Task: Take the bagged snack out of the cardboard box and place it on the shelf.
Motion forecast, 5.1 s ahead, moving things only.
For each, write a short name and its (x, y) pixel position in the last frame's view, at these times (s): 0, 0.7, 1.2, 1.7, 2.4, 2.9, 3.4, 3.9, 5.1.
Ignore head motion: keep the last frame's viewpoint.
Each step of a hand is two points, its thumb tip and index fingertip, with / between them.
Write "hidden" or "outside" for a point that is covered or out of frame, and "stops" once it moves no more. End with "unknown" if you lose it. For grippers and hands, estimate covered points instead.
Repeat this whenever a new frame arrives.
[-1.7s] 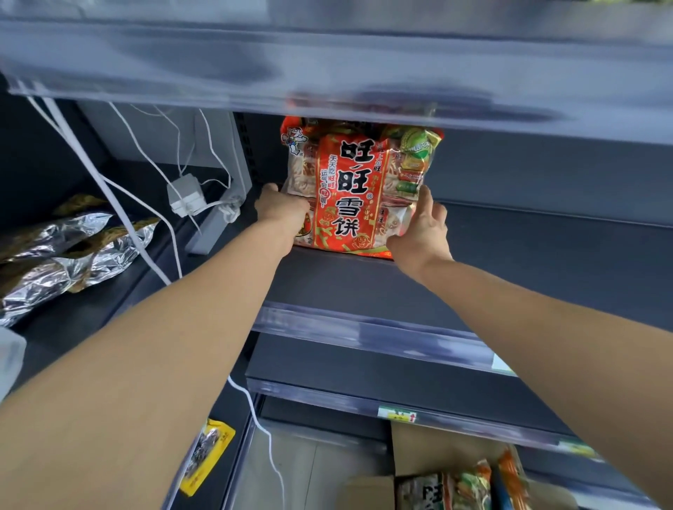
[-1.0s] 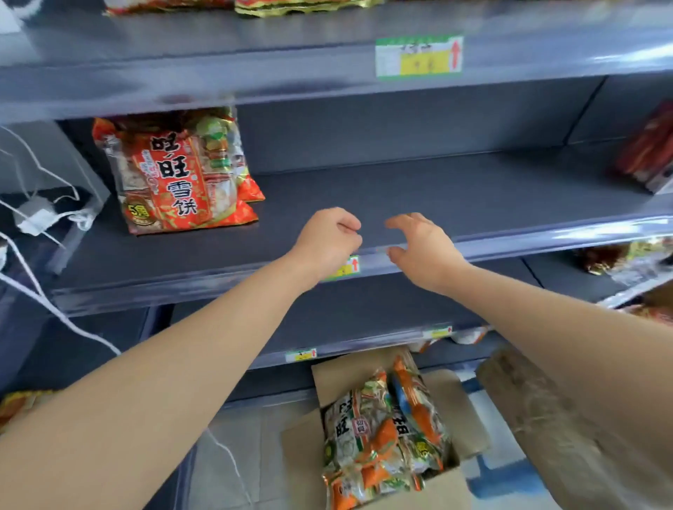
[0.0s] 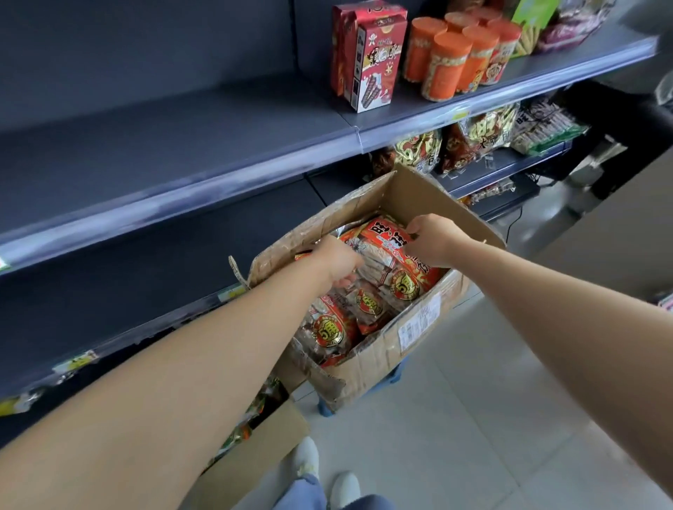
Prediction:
red rice cracker bag: (391, 258) (394, 259) (392, 257) (387, 259) (329, 227) (34, 219) outside outside outside
left hand: (360, 265)/(355, 263) (403, 245)/(371, 257) (376, 258)/(353, 257) (360, 260)/(343, 260) (260, 216)/(259, 223) unknown
right hand: (408, 243)/(412, 234) (415, 242)/(416, 243) (384, 232)/(390, 245) (385, 237)/(396, 244) (345, 184)/(372, 193) (51, 196)/(147, 153) outside/(32, 155) outside outside

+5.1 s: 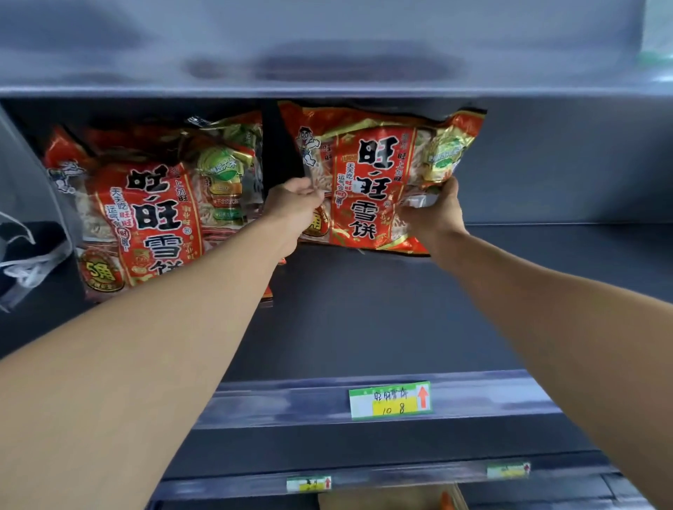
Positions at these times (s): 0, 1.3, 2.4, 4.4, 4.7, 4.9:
red rice cracker bag: (376, 179) (546, 203) hidden hidden hidden hidden
red rice cracker bag: outside outside outside (392, 240) (381, 219) (377, 217)
left hand: (324, 196)/(310, 185) outside outside unknown
right hand: (399, 204)/(431, 176) outside outside (496, 250)/(510, 225) (451, 242)/(466, 222) (446, 250)/(457, 222)

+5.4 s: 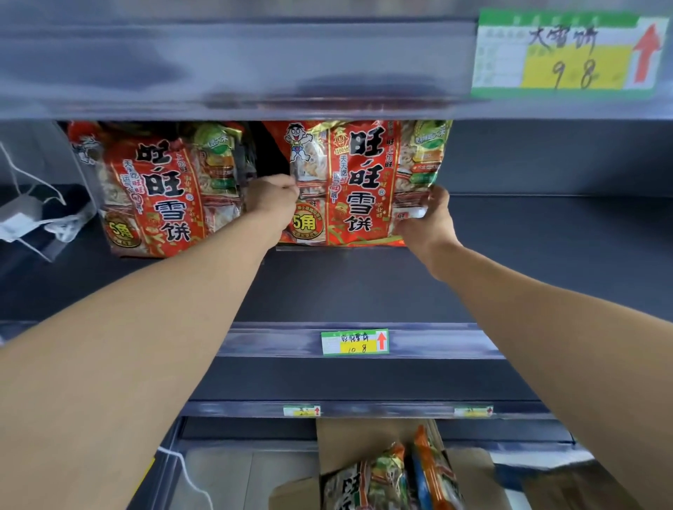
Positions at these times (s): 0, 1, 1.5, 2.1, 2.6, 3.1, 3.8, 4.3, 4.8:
red rice cracker bag: outside outside outside outside outside outside outside outside (629, 214)
left hand: (294, 187)/(291, 177) (388, 229)/(393, 229) outside outside outside outside outside outside (608, 234)/(552, 197)
right hand: (396, 215)/(421, 189) (461, 245)/(454, 224) outside outside outside outside outside outside outside

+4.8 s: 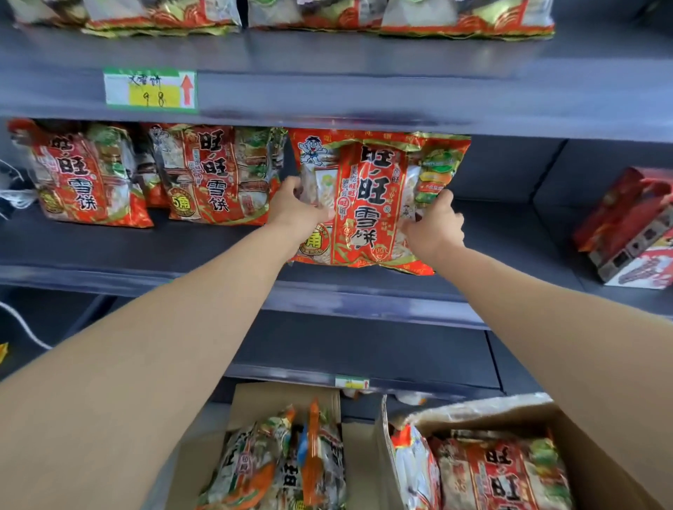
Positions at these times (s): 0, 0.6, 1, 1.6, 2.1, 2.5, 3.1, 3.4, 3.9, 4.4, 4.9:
red rice cracker bag: (370, 200) (353, 169) (349, 162) (352, 162) (361, 171) stops
red rice cracker bag: (503, 473) (503, 473) (503, 473) (503, 473) (503, 473) (503, 473) (503, 509) (500, 507) outside (565, 450) (440, 278)
left hand: (336, 211)/(311, 184) (327, 184)/(310, 161) (319, 174)/(304, 156) (317, 168)/(294, 159) (417, 254)/(412, 240) (548, 466)/(534, 444) (501, 498)/(471, 484) (495, 496)/(464, 484) outside/(492, 483) (586, 468)/(550, 446) (404, 293)/(379, 254)
right hand: (406, 218)/(430, 205) (395, 188)/(401, 178) (385, 184)/(394, 170) (383, 187)/(394, 168) (449, 262)/(449, 238) (583, 450)/(570, 437) outside/(560, 500) outside/(551, 501) (587, 507)/(589, 500) (665, 457)/(661, 443) (494, 284)/(553, 243)

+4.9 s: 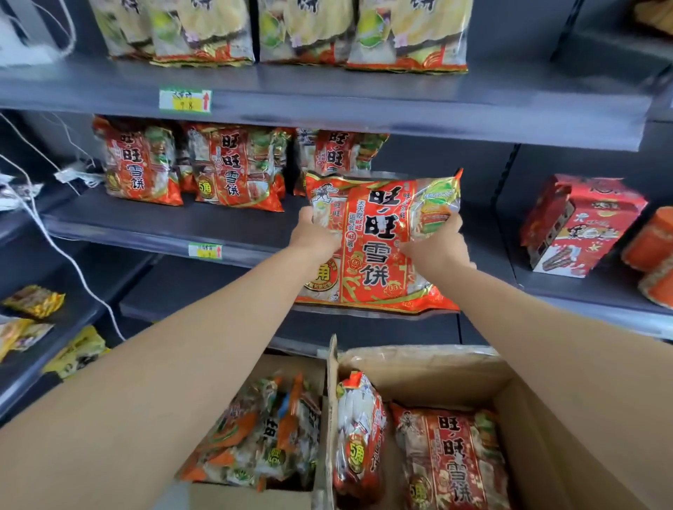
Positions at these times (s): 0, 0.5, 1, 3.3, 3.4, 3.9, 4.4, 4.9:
red rice cracker bag: (379, 244) (338, 187) (338, 185) (331, 181) stops
red rice cracker bag: (359, 434) (359, 434) hidden hidden hidden hidden (361, 434) (377, 408)
left hand: (335, 240)/(324, 215) (301, 189)/(296, 165) (304, 186)/(295, 163) unknown
right hand: (404, 242)/(453, 217) (362, 192)/(393, 166) (356, 197)/(385, 169) (405, 422)/(407, 421) (405, 423)/(408, 422) (390, 432)/(391, 439) (388, 435)/(387, 435) (414, 429)/(413, 426)

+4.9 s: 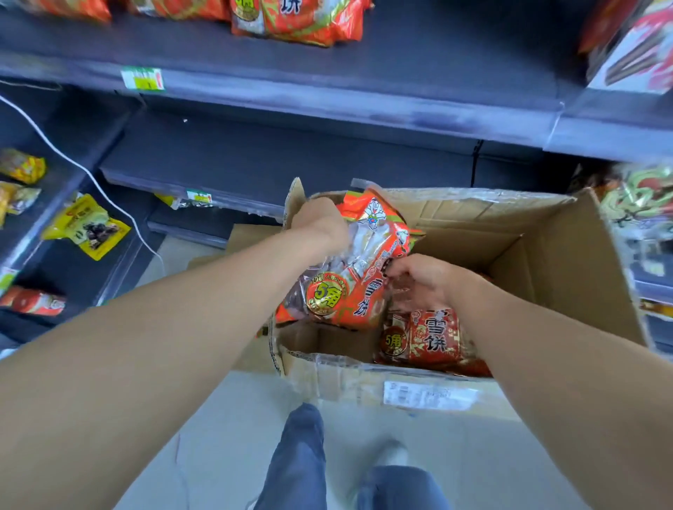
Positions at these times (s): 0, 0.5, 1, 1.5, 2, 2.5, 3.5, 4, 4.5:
red rice cracker bag: (349, 261) (411, 182) (445, 29) outside outside outside outside stops
red rice cracker bag: (431, 334) (431, 334) (431, 334) (431, 334) (431, 334) (431, 334) (431, 334) (436, 321) (433, 325)
left hand: (327, 230)/(325, 227) (321, 151)/(333, 148) (348, 8)/outside outside outside outside (480, 117)/(491, 116) (422, 279)/(413, 280) (417, 294)/(401, 296)
right hand: (385, 279)/(383, 277) (456, 199)/(454, 210) outside/(565, 20) outside outside outside (504, 123)/(494, 132) (464, 294)/(471, 295) (447, 312)/(463, 317)

